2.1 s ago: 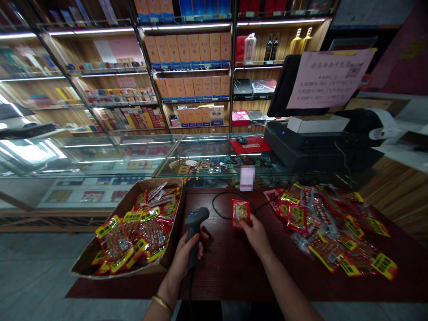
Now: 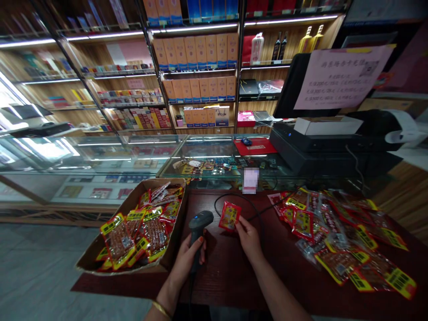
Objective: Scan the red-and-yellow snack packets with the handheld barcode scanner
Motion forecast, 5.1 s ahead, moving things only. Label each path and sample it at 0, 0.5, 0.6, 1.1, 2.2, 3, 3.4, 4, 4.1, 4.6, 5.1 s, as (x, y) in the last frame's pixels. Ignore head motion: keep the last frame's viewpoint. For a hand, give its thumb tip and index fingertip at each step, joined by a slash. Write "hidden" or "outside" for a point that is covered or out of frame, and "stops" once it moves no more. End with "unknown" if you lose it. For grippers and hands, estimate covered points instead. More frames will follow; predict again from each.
handheld barcode scanner: (198, 231) (202, 239) (205, 240) (206, 242) (215, 246) (211, 243) (195, 246) (199, 242) (199, 241) (201, 242) (203, 244)
small red snack packet: (230, 217) (231, 214) (233, 213) (234, 214) (235, 212) (237, 213) (212, 208) (141, 230) stops
small red snack packet: (303, 224) (303, 224) (303, 224) (303, 224) (303, 224) (303, 224) (303, 224) (303, 224) (303, 224) (290, 210) (257, 212)
left hand: (203, 236)/(205, 234) (211, 248)/(208, 258) (213, 250)/(208, 262) (215, 254)/(211, 257) (220, 262)/(218, 262) (217, 255)/(217, 254) (197, 246)/(205, 246) (201, 246)/(207, 242) (202, 246)/(207, 242) (204, 250)/(209, 245) (208, 251)/(211, 247)
right hand: (235, 221)/(232, 216) (236, 218)/(235, 215) (237, 218)/(236, 215) (238, 217)/(238, 214) (239, 218)/(238, 214) (241, 217)/(241, 214) (218, 208)/(215, 207) (296, 214)/(302, 205) (305, 223)/(317, 215) (293, 218)/(291, 215) (259, 213)/(258, 213)

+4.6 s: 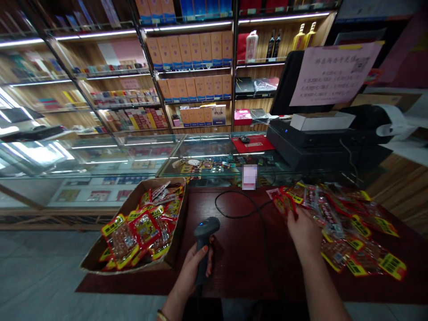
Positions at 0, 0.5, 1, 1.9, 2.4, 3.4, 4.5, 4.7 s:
handheld barcode scanner: (204, 239) (207, 240) (213, 248) (217, 246) (220, 243) stops
small red snack packet: (290, 205) (258, 207) (238, 209) (239, 209) (236, 211) stops
left hand: (208, 246)/(212, 241) (212, 247)/(214, 243) (221, 259)/(219, 263) (223, 258)/(221, 266) (227, 254)/(224, 258) (227, 251)/(225, 255) (227, 253)/(226, 258) (226, 253)/(223, 259)
right hand: (293, 212)/(291, 210) (260, 209)/(259, 209) (240, 215)/(238, 210) (242, 214)/(240, 208) (240, 214)/(238, 210) (239, 215)/(236, 210) unknown

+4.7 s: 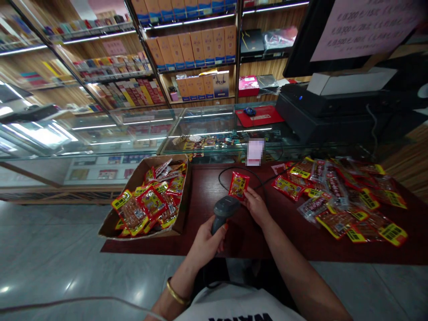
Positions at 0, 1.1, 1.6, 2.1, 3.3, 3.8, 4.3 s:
handheld barcode scanner: (223, 213) (211, 219) (208, 219) (209, 219) (211, 219) (206, 226) (211, 220)
small red snack packet: (239, 185) (156, 214) (156, 214) (156, 214) (156, 214) hidden hidden
small red snack packet: (288, 187) (283, 185) (252, 189) (234, 189) (236, 186) (166, 211) (166, 211)
left hand: (229, 223)/(227, 228) (218, 223)/(217, 226) (217, 225)/(214, 230) (218, 227)/(215, 231) (218, 229)/(216, 234) (216, 229)/(214, 233) (218, 229)/(217, 230)
right hand: (244, 187)/(241, 186) (286, 191)/(287, 177) (249, 187)/(250, 183) (236, 191)/(235, 188) (238, 188)/(237, 186) (188, 187)/(185, 176) (293, 170)/(298, 165)

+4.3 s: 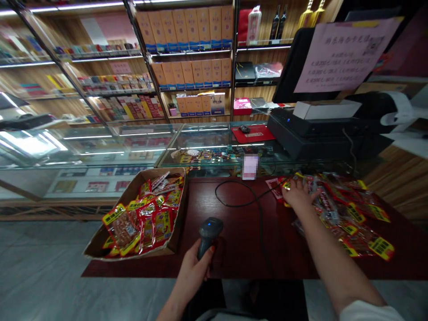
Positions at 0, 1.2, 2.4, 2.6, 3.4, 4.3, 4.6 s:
handheld barcode scanner: (208, 236) (206, 238) (203, 243) (204, 246) (195, 246) (208, 237) (206, 237)
long red-and-yellow snack packet: (292, 185) (273, 211) (233, 218) (231, 218) (207, 207) (151, 225) (151, 225)
long red-and-yellow snack packet: (296, 201) (296, 201) (296, 201) (296, 201) (296, 201) (275, 216) (275, 217)
left hand: (215, 245)/(214, 247) (214, 248)/(212, 251) (208, 256)/(209, 257) (208, 261)/(210, 261) (203, 252)/(202, 258) (216, 246)/(214, 247) (214, 247)/(212, 249)
right hand: (285, 185)/(290, 180) (274, 217)/(268, 192) (237, 216)/(230, 207) (236, 216)/(228, 208) (208, 203)/(204, 195) (277, 227)/(275, 219) (274, 224)/(283, 214)

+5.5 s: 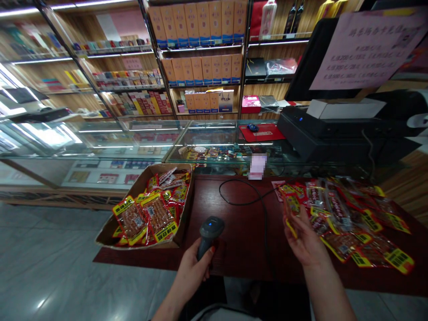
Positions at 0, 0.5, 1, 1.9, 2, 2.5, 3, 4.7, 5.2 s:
handheld barcode scanner: (209, 235) (208, 237) (210, 239) (199, 241) (198, 240) (204, 234) (206, 233) (206, 239) (207, 239)
long red-and-yellow snack packet: (289, 217) (255, 203) (243, 203) (207, 189) (178, 195) (145, 217) stops
small red snack packet: hidden (294, 210) (294, 210) (294, 210) (294, 210) (289, 202) (266, 199) (224, 198) (168, 184)
left hand: (217, 246)/(214, 248) (216, 248)/(213, 249) (219, 253)/(216, 255) (208, 243)/(207, 249) (208, 243)/(207, 249) (211, 240)/(210, 242) (215, 242)/(213, 244) (214, 248)/(213, 249) (214, 248)/(212, 250)
right hand: (291, 216)/(297, 205) (252, 209)/(258, 203) (244, 207)/(242, 205) (209, 195)/(209, 196) (190, 196)/(190, 192) (285, 199)/(289, 191) (268, 197)/(267, 194) (237, 192)/(234, 192) (228, 188)/(227, 181)

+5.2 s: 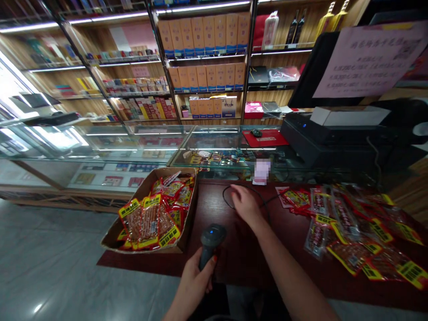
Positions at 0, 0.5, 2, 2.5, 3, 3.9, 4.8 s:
handheld barcode scanner: (211, 244) (219, 241) (227, 246) (227, 246) (213, 242) (216, 238) (217, 241)
small red snack packet: (294, 198) (286, 207) (247, 208) (248, 207) (237, 202) (170, 186) (170, 186)
small red snack packet: (282, 194) (282, 194) (282, 194) (282, 194) (282, 194) (283, 206) (240, 202)
left hand: (219, 254)/(216, 256) (227, 251)/(225, 253) (233, 261)/(232, 260) (231, 262)/(231, 262) (220, 252)/(219, 255) (224, 247)/(222, 248) (225, 253)/(222, 253)
right hand: (232, 193)/(231, 185) (288, 216)/(289, 216) (250, 211)/(248, 206) (250, 211)/(249, 204) (238, 202)/(238, 200) (278, 216)/(277, 212) (242, 202)/(240, 202)

